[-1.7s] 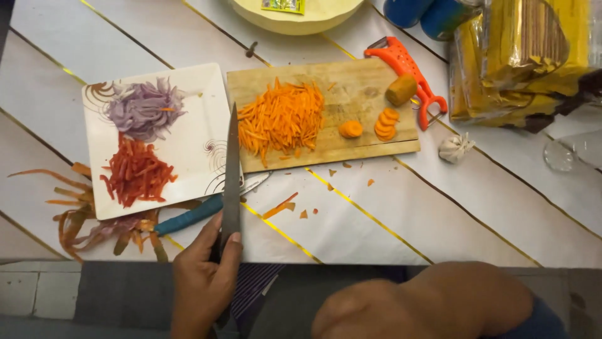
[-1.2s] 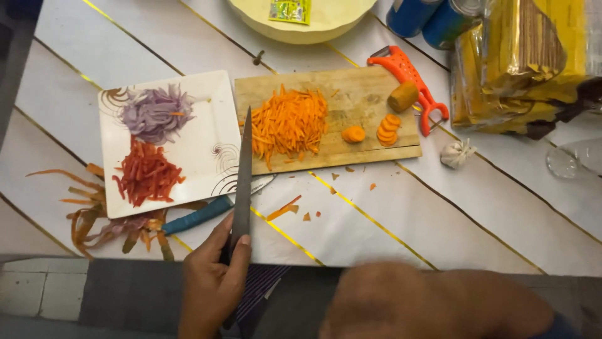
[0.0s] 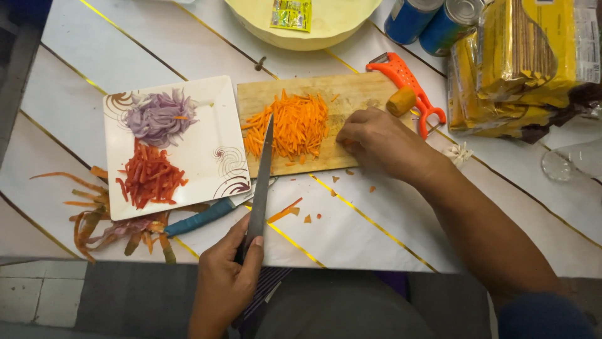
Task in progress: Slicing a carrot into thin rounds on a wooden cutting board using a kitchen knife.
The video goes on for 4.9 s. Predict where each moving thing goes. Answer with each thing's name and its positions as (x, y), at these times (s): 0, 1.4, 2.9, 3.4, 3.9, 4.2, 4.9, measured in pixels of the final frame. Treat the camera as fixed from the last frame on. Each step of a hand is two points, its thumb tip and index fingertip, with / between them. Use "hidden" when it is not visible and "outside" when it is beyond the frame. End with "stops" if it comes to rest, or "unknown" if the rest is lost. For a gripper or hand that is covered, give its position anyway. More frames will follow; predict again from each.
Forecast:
large kitchen knife with black handle: (259, 204) (289, 192) (314, 195) (314, 194) (308, 184) (321, 169) (330, 170)
left hand: (259, 241)/(257, 213) (284, 227)/(282, 192) (308, 226)/(307, 197) (308, 225)/(307, 195) (304, 218)/(301, 185) (313, 214)/(310, 177) (316, 218)/(318, 174)
right hand: (348, 142)/(339, 145) (351, 148)/(332, 118) (338, 145)/(343, 140) (337, 146)/(339, 135) (334, 144)/(340, 139) stops

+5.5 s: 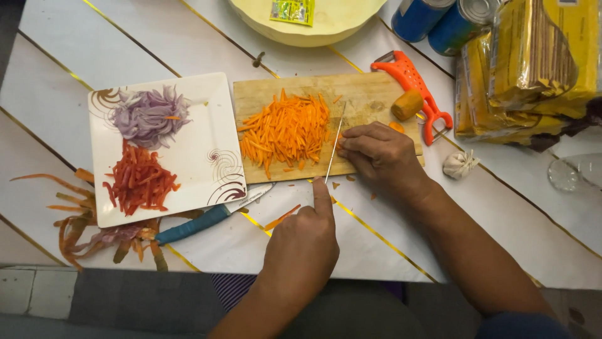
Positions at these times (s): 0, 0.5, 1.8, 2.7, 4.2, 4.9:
left hand: (312, 228)/(316, 179) (311, 219)/(315, 174) (313, 217)/(318, 172) (315, 211)/(317, 171) stops

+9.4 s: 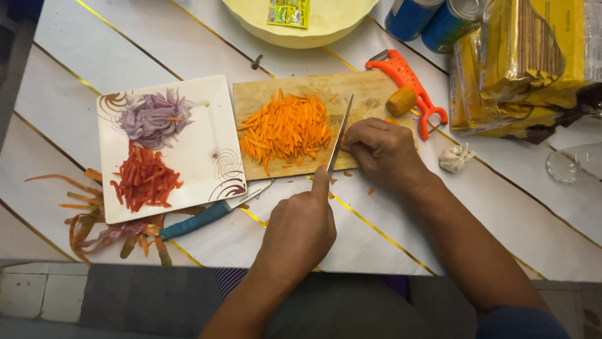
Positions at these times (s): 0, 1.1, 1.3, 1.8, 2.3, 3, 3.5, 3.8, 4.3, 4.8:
large kitchen knife with black handle: (330, 167) (330, 167) (330, 164) (331, 166) (326, 177) (329, 170) (330, 170) (332, 167) (333, 168) (317, 168)

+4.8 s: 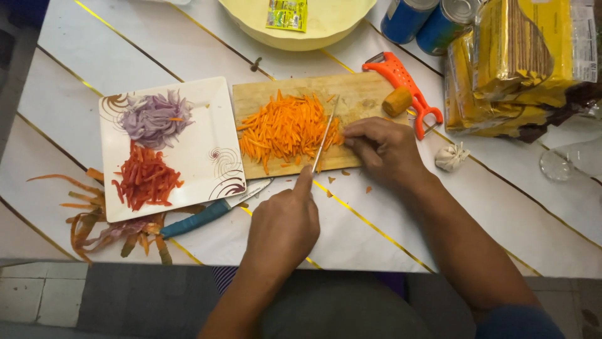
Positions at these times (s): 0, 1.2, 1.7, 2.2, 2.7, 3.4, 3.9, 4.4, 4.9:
large kitchen knife with black handle: (315, 165) (318, 166) (286, 172) (291, 171) (272, 175) (281, 177) (285, 178) (283, 166) (273, 168)
overlapping bunch of carrot rounds: (387, 123) (387, 123) (387, 123) (387, 123) (387, 123) (382, 137) (386, 140) stops
left hand: (305, 200)/(307, 172) (308, 198)/(308, 170) (283, 199)/(283, 170) (280, 204)/(284, 173) (272, 208)/(273, 176) (279, 208)/(281, 185) (282, 211)/(278, 186) (282, 197)/(279, 171) (273, 196)/(275, 170)
right hand: (347, 137)/(342, 136) (336, 141)/(334, 141) (332, 122)/(319, 124) (311, 137)/(304, 140) (402, 115)/(396, 99) (370, 150)/(379, 122) (376, 150)/(378, 131) (375, 146)/(374, 143) (375, 153)/(383, 126)

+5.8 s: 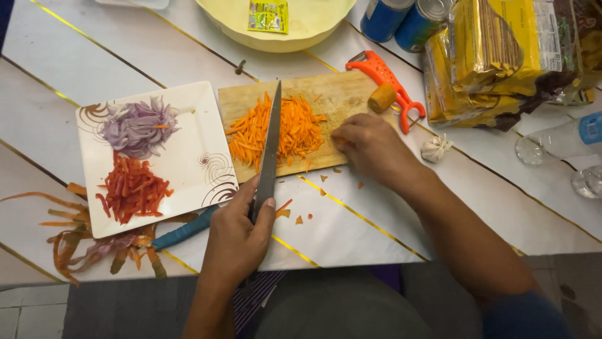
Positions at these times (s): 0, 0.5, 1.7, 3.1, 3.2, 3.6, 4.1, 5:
large kitchen knife with black handle: (268, 172) (268, 175) (256, 173) (260, 180) (261, 176) (238, 183) (287, 188) (269, 189)
overlapping bunch of carrot rounds: (340, 141) (329, 149) (332, 142) (332, 142) (332, 142) (332, 142) (336, 142) hidden
left hand: (269, 201)/(264, 176) (269, 203)/(266, 178) (259, 199)/(257, 175) (246, 199)/(262, 169) (245, 205)/(259, 171) (237, 223)/(234, 183) (283, 217)/(285, 186) (271, 206)/(275, 179)
right hand: (338, 142)/(332, 135) (324, 148)/(319, 141) (319, 114)/(322, 116) (285, 138)/(278, 141) (293, 128)/(277, 126) (332, 117)/(326, 91) (335, 156)/(335, 134) (285, 135)/(291, 131)

